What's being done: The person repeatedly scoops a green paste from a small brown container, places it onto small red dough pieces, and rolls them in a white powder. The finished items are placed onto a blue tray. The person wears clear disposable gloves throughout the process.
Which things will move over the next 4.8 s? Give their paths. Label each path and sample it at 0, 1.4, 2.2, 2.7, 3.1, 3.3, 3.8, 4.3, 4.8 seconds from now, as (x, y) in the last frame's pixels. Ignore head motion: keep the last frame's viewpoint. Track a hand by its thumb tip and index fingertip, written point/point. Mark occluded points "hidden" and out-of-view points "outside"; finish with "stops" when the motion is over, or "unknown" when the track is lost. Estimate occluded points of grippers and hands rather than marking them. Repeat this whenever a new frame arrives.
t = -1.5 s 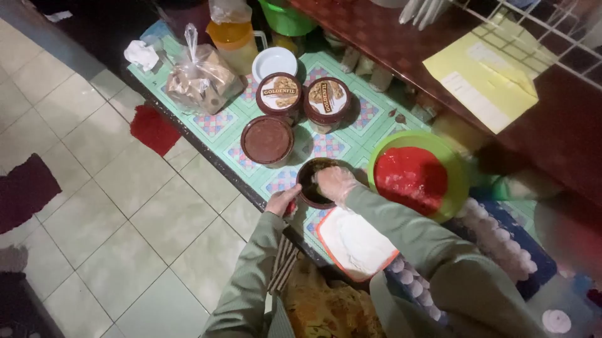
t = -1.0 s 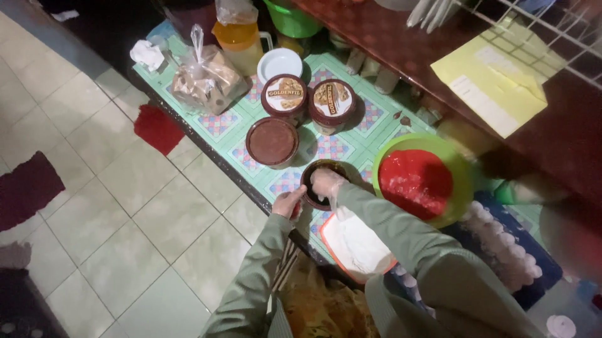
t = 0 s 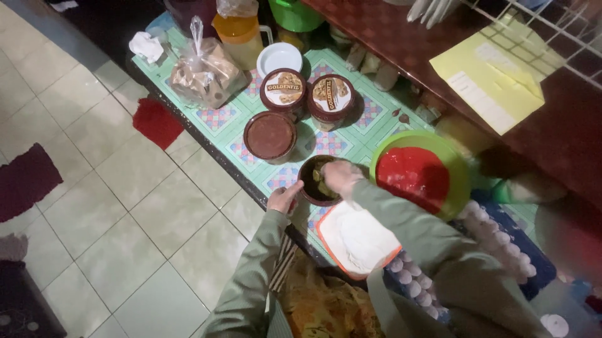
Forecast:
metal spoon: (318, 175) (332, 186) (332, 183) hidden hidden hidden hidden (334, 189) (334, 189)
small red dough piece: (291, 203) (323, 193) (319, 187) (324, 183) (330, 179) (334, 181) (346, 194) (373, 200) (380, 221)
left hand: (301, 184)/(292, 199) (328, 194)/(324, 190) (321, 191)/(321, 180) (322, 190)/(324, 171) (320, 181)/(326, 169) (332, 169)/(340, 170) (345, 212)/(350, 177) (361, 206)/(365, 191) (387, 229)/(387, 212)
right hand: (325, 178)/(333, 180) (356, 199)/(346, 192) (352, 193)/(344, 188) (336, 179)/(332, 181) (350, 180)/(349, 182) (339, 190)/(339, 189) (348, 191)/(349, 176) (369, 211)/(371, 185) (384, 217)/(389, 212)

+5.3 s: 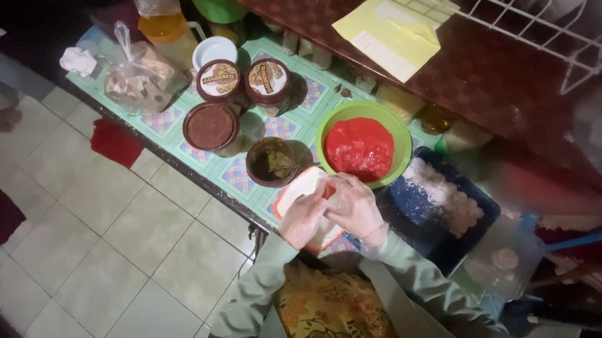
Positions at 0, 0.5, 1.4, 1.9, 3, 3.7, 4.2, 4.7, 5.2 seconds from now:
small red dough piece: (327, 192) (333, 215) (335, 219) (340, 218) (320, 215) (308, 204) (316, 225) (321, 220) (317, 213)
left hand: (326, 201)/(331, 185) (333, 209)/(326, 207) (341, 217)/(333, 202) (331, 212)/(333, 210) (328, 226)/(317, 195) (229, 221)/(236, 204) (240, 223)/(242, 204) (270, 220)/(258, 206) (246, 223)/(251, 208)
right hand: (326, 209)/(327, 183) (329, 203)/(338, 184) (335, 230)/(334, 213) (339, 220)/(342, 208) (320, 213)/(317, 214) (322, 211)/(310, 198) (325, 225)/(312, 229) (327, 229)/(317, 216) (315, 216)/(314, 207)

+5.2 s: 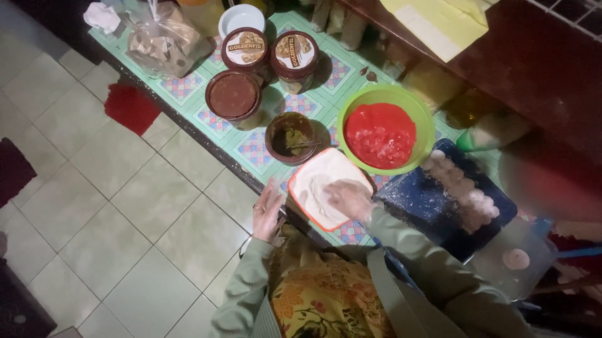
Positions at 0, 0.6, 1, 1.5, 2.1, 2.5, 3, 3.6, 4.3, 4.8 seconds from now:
metal spoon: (305, 145) (305, 145) (305, 145) (305, 145) (305, 145) (305, 145) (305, 145) (305, 145) (305, 145) (288, 131)
small red dough piece: (330, 195) (415, 202) (392, 204) hidden hidden hidden hidden hidden hidden hidden
small red dough piece: hidden hidden hidden hidden (363, 148) (376, 155) (353, 153) (292, 144) (307, 159) (240, 147)
left hand: (260, 197)/(266, 183) (266, 194)/(267, 178) (301, 179)/(302, 169) (358, 170)/(358, 164) (359, 168)/(356, 164) (372, 154)/(372, 150) (358, 153)/(356, 149) (300, 143)/(292, 141) (306, 158)/(302, 150) (240, 142)/(238, 143)
right hand: (328, 198)/(327, 189) (403, 207)/(413, 194) (391, 209)/(396, 199) (363, 142)/(361, 135) (362, 151)/(368, 151) (376, 157)/(381, 140) (357, 165)/(364, 151) (374, 140)/(374, 137) (306, 152)/(308, 148) (292, 141)/(295, 146)

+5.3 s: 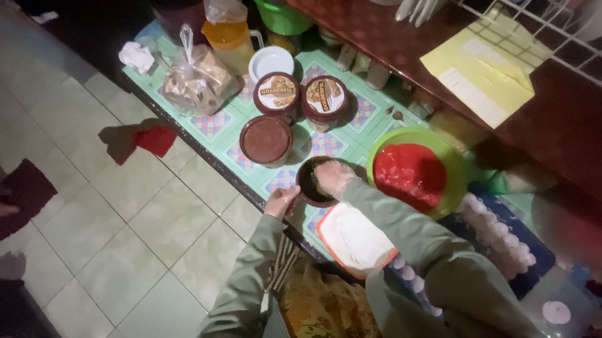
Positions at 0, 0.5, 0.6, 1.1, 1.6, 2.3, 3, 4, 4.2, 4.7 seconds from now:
metal spoon: (315, 177) hidden hidden hidden hidden (328, 183) (333, 190) hidden hidden (336, 178)
small red dough piece: (291, 202) (290, 202) (291, 202) hidden hidden (287, 194) (328, 195) (327, 186) (331, 190) (334, 200)
left hand: (298, 187)/(290, 196) (304, 187)/(293, 194) (303, 187)/(292, 194) (302, 187)/(292, 196) (301, 188)/(290, 197) (288, 178)/(285, 189) (330, 198)/(326, 191) (331, 194)/(333, 179) (334, 205)/(333, 177) (334, 195)/(331, 191)
right hand: (320, 178)/(325, 182) (316, 173)/(320, 181) (316, 174)/(319, 181) (311, 184)/(319, 189) (313, 179)/(318, 187) (333, 185)/(330, 183) (361, 202)/(342, 191) (331, 188)/(337, 182) (333, 189)/(334, 178) (334, 200)/(336, 193)

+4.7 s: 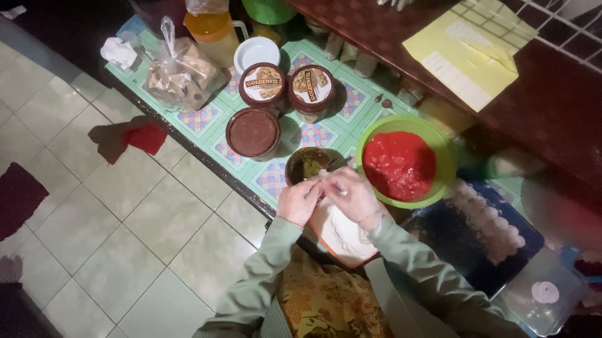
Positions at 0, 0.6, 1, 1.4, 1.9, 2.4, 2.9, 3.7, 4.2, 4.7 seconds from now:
small red dough piece: (322, 191) (337, 208) (346, 226) (352, 229) (357, 233) (357, 241) (361, 227) (352, 244) (371, 244) (356, 226)
left hand: (321, 186)/(320, 182) (331, 202)/(330, 202) (344, 213)/(337, 208) (344, 220)/(344, 215) (355, 229)/(348, 221) (356, 239)/(355, 228) (336, 239)/(313, 212) (299, 237)/(283, 215) (303, 235)/(288, 217) (304, 234)/(291, 217)
right hand: (321, 191)/(323, 183) (339, 198)/(347, 190) (348, 222)/(350, 217) (362, 234)/(364, 215) (364, 233)/(362, 220) (358, 247)/(360, 224) (370, 220)/(367, 203) (361, 244)/(352, 247) (373, 248)/(367, 248) (353, 230)/(342, 215)

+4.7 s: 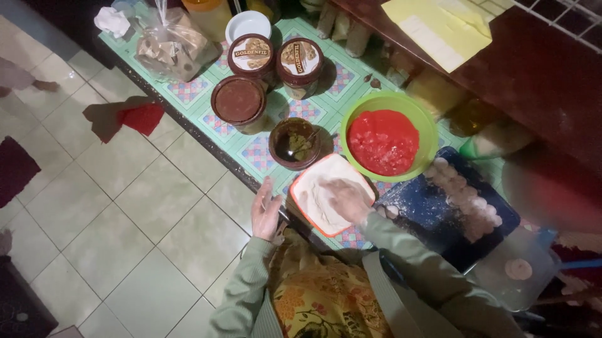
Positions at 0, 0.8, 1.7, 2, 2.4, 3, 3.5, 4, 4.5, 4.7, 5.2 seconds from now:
metal spoon: (309, 140) (309, 140) (309, 140) (309, 140) (309, 140) (309, 140) (309, 140) (309, 140) (288, 138) stops
small red dough piece: (336, 195) (412, 189) hidden hidden hidden hidden hidden hidden hidden hidden hidden
small red dough piece: hidden hidden hidden (389, 167) (384, 183) (358, 183) (332, 181) (304, 178) (255, 170) (253, 161) (259, 148)
left hand: (281, 196)/(271, 181) (344, 175)/(347, 170) (373, 181)/(367, 176) (378, 171)/(377, 167) (384, 185)/(377, 173) (367, 186)/(359, 179) (334, 174)/(330, 177) (303, 169)/(302, 170) (260, 161)/(258, 165) (263, 152)/(258, 160) (270, 128)/(263, 144)
right hand: (333, 199)/(322, 185) (406, 196)/(408, 185) (374, 169)/(376, 166) (386, 180)/(387, 159) (392, 183)/(407, 160) (371, 189)/(372, 187) (367, 162)/(364, 158) (321, 160)/(319, 155) (300, 135)/(303, 142) stops

